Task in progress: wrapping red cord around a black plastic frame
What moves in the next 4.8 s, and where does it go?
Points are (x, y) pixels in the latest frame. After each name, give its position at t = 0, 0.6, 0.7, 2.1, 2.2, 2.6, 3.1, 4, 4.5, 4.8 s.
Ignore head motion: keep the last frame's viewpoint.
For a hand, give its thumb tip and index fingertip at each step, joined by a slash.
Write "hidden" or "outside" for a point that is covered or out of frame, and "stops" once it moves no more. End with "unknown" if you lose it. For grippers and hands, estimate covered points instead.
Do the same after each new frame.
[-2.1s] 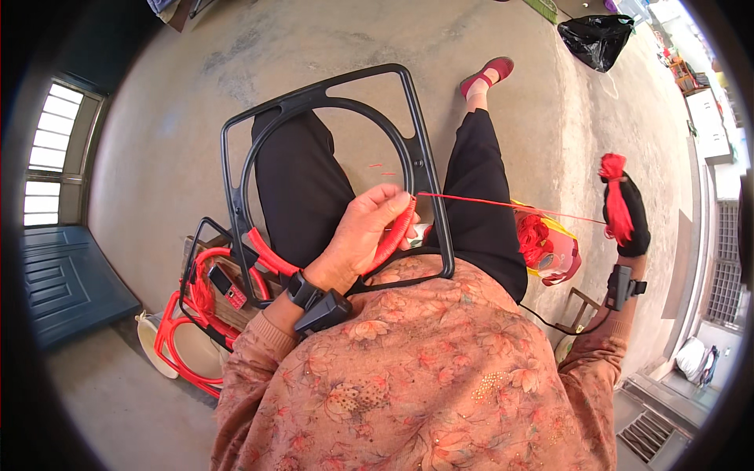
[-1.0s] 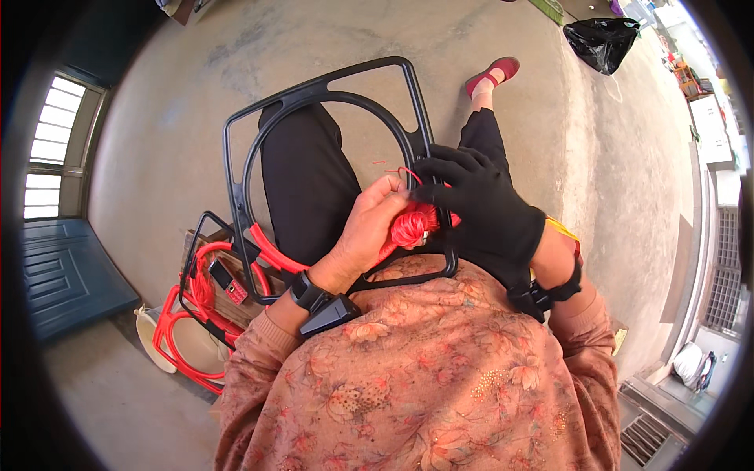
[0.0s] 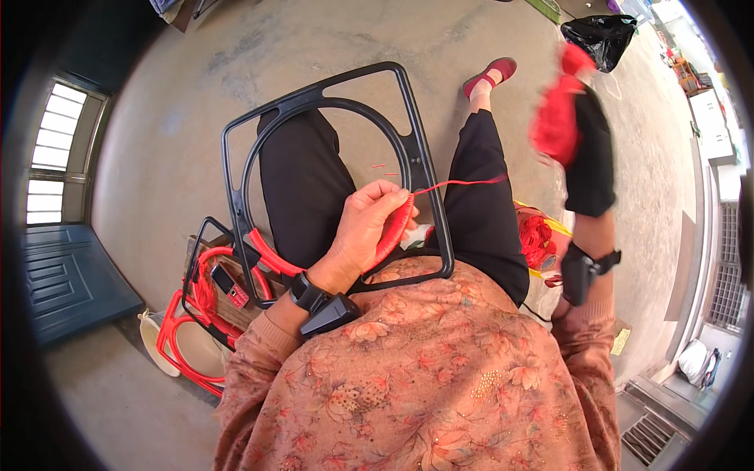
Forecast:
black plastic frame with ring: (333, 185) (327, 187) (327, 187) (331, 185) (331, 183) (327, 182) (327, 174) (316, 161) (344, 172) (335, 174)
bundle of red cord: (560, 112) (415, 223) (416, 225) (410, 131) (410, 127) (453, 88) (460, 233) (445, 189) (433, 198) (442, 192)
left hand: (402, 192)/(405, 198) (403, 193)/(407, 195) (403, 191)/(407, 195) (404, 194)/(411, 204) (404, 194)/(411, 205) (402, 193)/(415, 205) (389, 183)/(402, 189) (367, 177)/(374, 187) (417, 226)/(420, 223) (408, 218)/(398, 229)
right hand: (549, 119)/(556, 89) (436, 210)/(415, 182) (436, 214)/(414, 187) (419, 82)/(404, 106) (424, 77)/(402, 100) (485, 79)/(451, 74) (451, 196)/(435, 202) (448, 154)/(439, 153) (434, 147)/(398, 140) (436, 149)/(399, 143)

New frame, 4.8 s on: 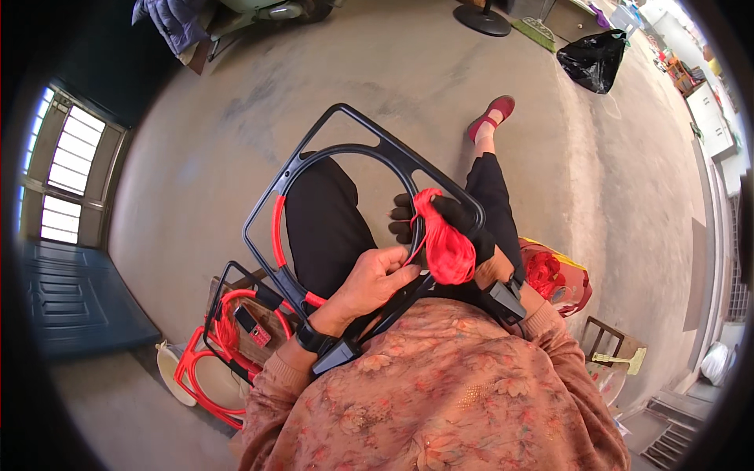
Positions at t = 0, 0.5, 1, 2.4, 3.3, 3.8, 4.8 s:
black plastic frame with ring: (349, 228) (328, 222) (341, 207) (369, 201) (352, 196) (381, 199) (344, 201)
bundle of red cord: (445, 241) (473, 275) (516, 208) (406, 219) (494, 260) (445, 183) (509, 229)
left hand: (416, 266)/(407, 276) (400, 234)/(401, 236) (407, 229)/(400, 242) (412, 229)/(417, 229) (389, 226)/(396, 220) (430, 237)/(429, 245) (390, 235)/(396, 230)
right hand: (438, 203)/(405, 198) (505, 206)/(487, 207) (485, 221)/(480, 213) (419, 212)/(406, 212) (504, 236)/(489, 241) (465, 213)/(462, 209) (492, 226)/(482, 216)

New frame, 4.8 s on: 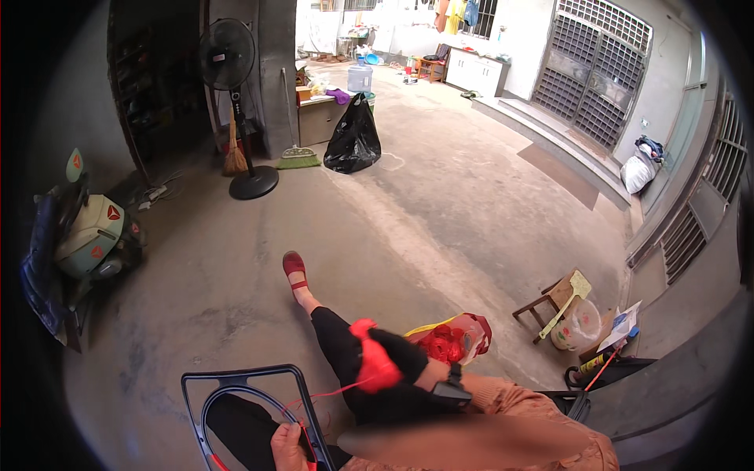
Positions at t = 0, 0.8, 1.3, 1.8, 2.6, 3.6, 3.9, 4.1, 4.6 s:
black plastic frame with ring: (253, 438) (265, 429) (267, 430) (249, 446) (263, 431) (253, 444) (252, 444) (256, 442) (261, 436)
bundle of red cord: (375, 359) (311, 364) (319, 413) (412, 340) (273, 425) (385, 356) (375, 360) (312, 367) (318, 415)
left hand: (301, 437)/(302, 431) (309, 426)/(310, 429) (314, 428)/(313, 418) (287, 431)/(294, 431) (309, 427)/(312, 422) (292, 430)/(296, 432) (286, 430)/(285, 432) (297, 432)/(296, 433) (307, 428)/(311, 428)
right hand: (360, 371)/(349, 368) (321, 366)/(318, 358) (330, 405)/(326, 406) (418, 355)/(417, 360) (352, 431)/(350, 434) (369, 338)/(366, 346) (364, 334)/(356, 342) (305, 363)/(306, 361) (307, 365)/(303, 368)

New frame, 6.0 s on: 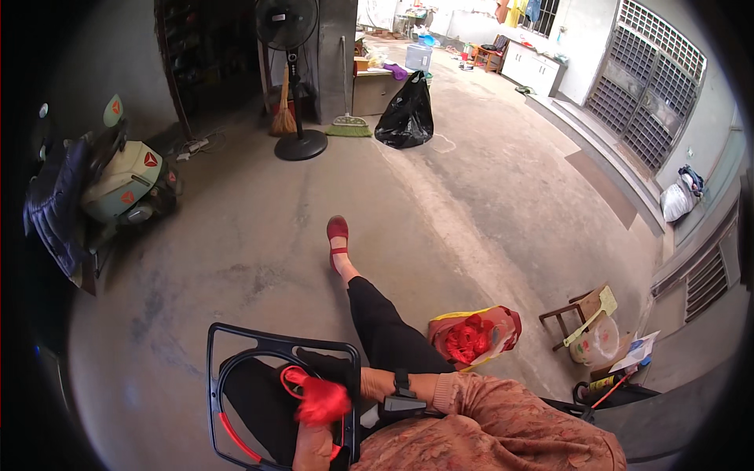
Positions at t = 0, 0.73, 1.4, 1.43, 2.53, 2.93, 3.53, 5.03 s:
bundle of red cord: (318, 397) (392, 365) (407, 347) (405, 346) (338, 355) (439, 368) (438, 336) (456, 332)
left hand: (323, 399)/(326, 396) (325, 402)/(325, 399) (319, 399)/(319, 400) (319, 400)/(320, 401) (325, 405)/(335, 405) (325, 390)/(339, 389) (339, 398)/(348, 400) (323, 398)/(328, 401)
right hand: (320, 383)/(311, 382) (352, 344)/(345, 353) (396, 336)/(391, 330) (393, 333)/(388, 326) (398, 370)/(388, 371) (451, 373)/(437, 358) (429, 306)/(423, 305) (446, 302)/(439, 307)

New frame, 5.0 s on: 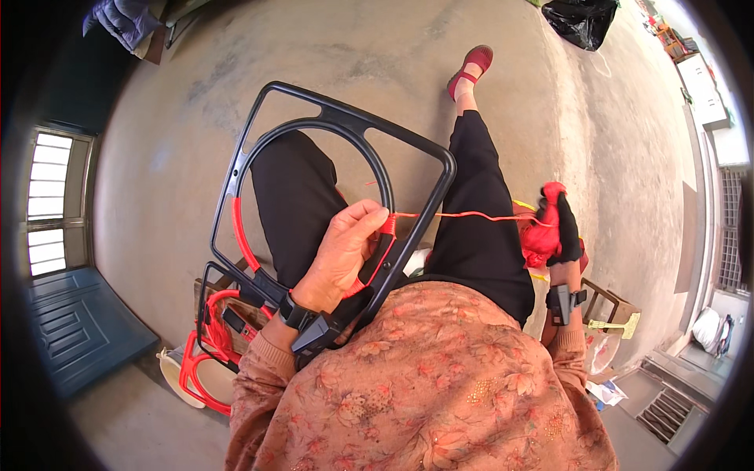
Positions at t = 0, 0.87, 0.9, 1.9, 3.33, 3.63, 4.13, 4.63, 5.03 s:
bundle of red cord: (543, 230) (411, 193) (406, 191) (360, 183) (386, 168) (410, 222) (483, 194) (520, 226) (502, 204)
left hand: (382, 211)/(386, 217) (391, 221)/(399, 230) (389, 220)/(397, 230) (401, 224)/(407, 231) (397, 224)/(403, 230) (390, 226)/(399, 220) (393, 222)/(400, 229) (395, 219)/(403, 230) (390, 231)/(401, 245)
right hand: (556, 193)/(544, 193) (407, 168)/(380, 159) (409, 163)/(384, 155) (431, 218)/(421, 211) (436, 202)/(426, 195) (399, 174)/(360, 167) (500, 189)/(470, 182) (543, 202)/(527, 200) (522, 181)/(511, 180)

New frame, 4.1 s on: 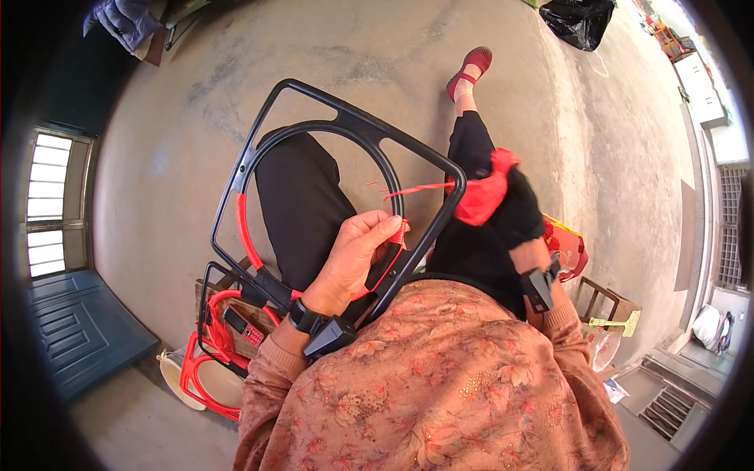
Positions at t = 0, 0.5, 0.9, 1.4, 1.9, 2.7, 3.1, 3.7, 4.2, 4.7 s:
bundle of red cord: (485, 192) (522, 225) (504, 203) (383, 231) (465, 194) (447, 172) (436, 232) (547, 224) (472, 163) (439, 235)
left hand: (397, 220)/(403, 227) (399, 217)/(407, 227) (394, 228)/(405, 243) (409, 237)/(412, 238) (390, 226)/(398, 238) (411, 234)/(420, 245) (410, 237)/(419, 243) (387, 222)/(398, 231) (402, 226)/(404, 238) (409, 236)/(421, 234)
right hand: (502, 187)/(473, 181) (544, 201)/(528, 199) (524, 180)/(512, 179) (429, 184)/(422, 166) (491, 177)/(474, 174) (462, 176)/(462, 163) (475, 197)/(456, 185) (565, 199)/(545, 187) (480, 161)/(483, 152) (449, 163)/(430, 165)

